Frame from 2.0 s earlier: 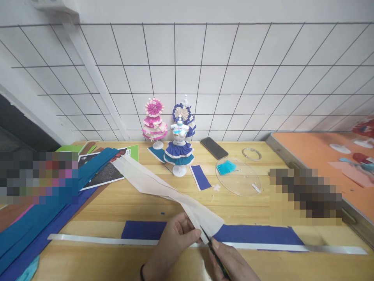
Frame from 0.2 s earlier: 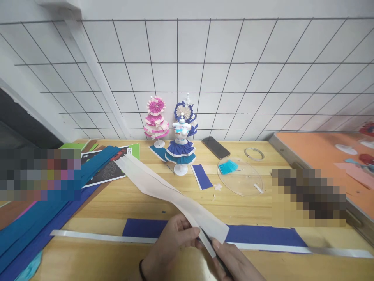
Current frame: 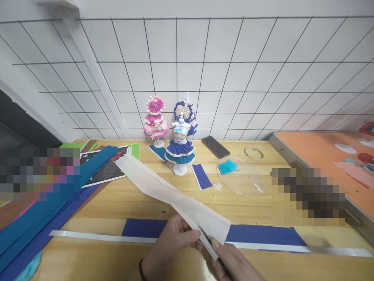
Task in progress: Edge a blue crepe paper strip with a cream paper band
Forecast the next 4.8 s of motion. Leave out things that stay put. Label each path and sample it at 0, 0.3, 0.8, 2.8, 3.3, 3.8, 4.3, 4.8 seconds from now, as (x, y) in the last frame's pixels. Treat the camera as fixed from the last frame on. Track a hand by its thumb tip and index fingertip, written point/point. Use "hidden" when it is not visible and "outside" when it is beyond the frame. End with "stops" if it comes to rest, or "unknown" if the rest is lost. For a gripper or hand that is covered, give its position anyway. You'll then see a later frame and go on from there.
cream crepe paper sheet: (173, 197) (173, 198) (173, 198) (173, 205) (174, 207) (175, 208) stops
yellow and black thread snips: hidden (214, 250) (214, 250) (208, 239) (206, 237) stops
left hand: (205, 234)/(205, 228) (207, 237)/(207, 228) (208, 239)/(207, 230) (200, 236)/(204, 229) (201, 237)/(204, 224) (201, 240)/(204, 226) (201, 240)/(205, 225) (197, 234)/(200, 223)

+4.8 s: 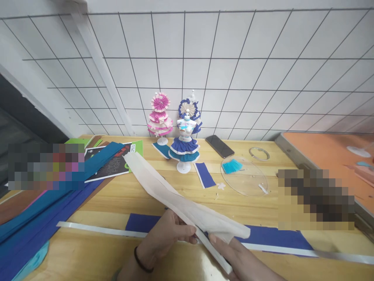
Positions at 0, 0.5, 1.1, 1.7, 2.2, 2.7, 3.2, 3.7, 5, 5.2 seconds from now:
cream crepe paper sheet: (181, 206) (187, 213) (188, 216) (190, 213) (193, 213) (195, 215) (196, 215) (197, 214) (200, 217) (200, 217)
right hand: (209, 231)/(205, 247) (207, 228)/(201, 256) (208, 230)/(202, 262) (211, 234)/(203, 252) unknown

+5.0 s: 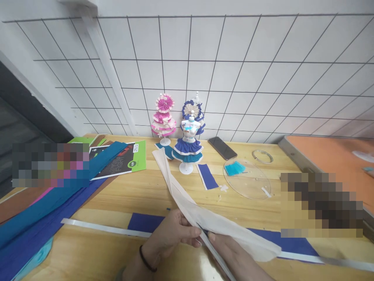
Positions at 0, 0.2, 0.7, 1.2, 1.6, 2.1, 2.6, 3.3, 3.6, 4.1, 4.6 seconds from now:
left hand: (204, 232)/(207, 223) (203, 229)/(205, 223) (204, 231)/(206, 225) (204, 235)/(207, 225) (205, 236)/(208, 223) (205, 237)/(209, 226) (201, 228)/(204, 224) (203, 232)/(206, 227) (201, 228)/(205, 224) (198, 223)/(202, 226) (198, 225)/(200, 230)
right hand: (208, 231)/(201, 247) (209, 231)/(201, 249) (210, 231)/(198, 234) (208, 229)/(208, 257) (208, 231)/(199, 238) (208, 230)/(196, 242) (208, 230)/(198, 245) (205, 228)/(194, 234) (207, 229)/(198, 242) (210, 231)/(201, 241) (209, 225)/(214, 255)

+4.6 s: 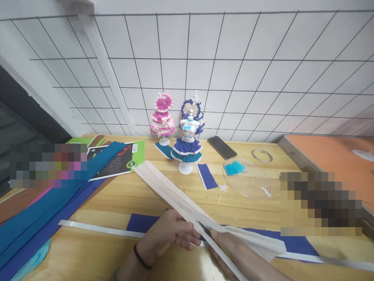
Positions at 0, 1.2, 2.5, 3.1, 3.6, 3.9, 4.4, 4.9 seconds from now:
cream crepe paper sheet: (206, 221) (209, 222) (211, 216) (215, 222) (216, 223) stops
yellow and black thread snips: (207, 230) (204, 228) hidden (199, 225) (200, 225) stops
left hand: (197, 226)/(199, 231) (198, 228)/(201, 235) (192, 217)/(195, 216) (197, 224)/(200, 223) (198, 226)/(200, 225) (196, 219)/(198, 217) (199, 225)/(201, 221) (199, 230)/(201, 224)

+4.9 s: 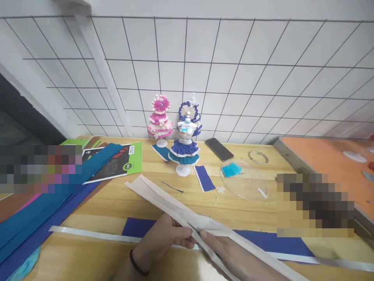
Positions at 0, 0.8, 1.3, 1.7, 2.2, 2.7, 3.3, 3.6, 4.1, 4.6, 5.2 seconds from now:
left hand: (197, 233)/(199, 227) (190, 224)/(193, 219) (193, 228)/(196, 223) (193, 236)/(197, 231) (194, 237)/(197, 231) (191, 233)/(195, 225) (191, 233)/(195, 226) (191, 233)/(195, 227) (189, 228)/(192, 228) (190, 233)/(193, 228) (192, 237)/(196, 233)
right hand: (204, 231)/(196, 250) (207, 234)/(194, 223) (205, 230)/(192, 232) (204, 233)/(191, 238) (206, 237)/(193, 240) (208, 236)/(198, 242) (203, 232)/(191, 232) (204, 234)/(193, 239) (205, 232)/(200, 251) (202, 229)/(203, 258) (196, 229)/(193, 256)

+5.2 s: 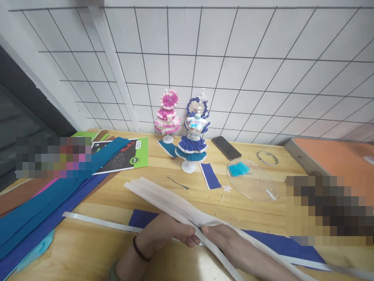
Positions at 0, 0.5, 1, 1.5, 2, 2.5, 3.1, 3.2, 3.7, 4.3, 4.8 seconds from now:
cream crepe paper sheet: (222, 223) (223, 221) (224, 222) (226, 225) (226, 233) (225, 238) (232, 233) (231, 234) (223, 237) (217, 239) (215, 236)
yellow and black thread snips: (200, 227) (200, 227) (204, 232) (249, 251) (225, 208) (232, 209) (243, 213) (241, 210) (222, 239) (217, 236) (214, 233)
left hand: (199, 232)/(202, 229) (199, 233)/(202, 232) (199, 235)/(201, 236) (196, 233)/(198, 239) (197, 238)/(198, 243) (198, 243)/(201, 243) (192, 208)/(194, 210) (193, 209)/(194, 210) (197, 219)/(197, 213) (200, 221)/(200, 215) (202, 222)/(203, 216)
right hand: (204, 224)/(199, 251) (204, 224)/(198, 251) (208, 230)/(202, 253) (253, 240)/(243, 260) (220, 215)/(221, 215) (223, 216)/(232, 218) (234, 213)/(239, 219) (234, 211)/(233, 213) (223, 234)/(216, 246) (214, 224)/(224, 250) (212, 222)/(216, 244)

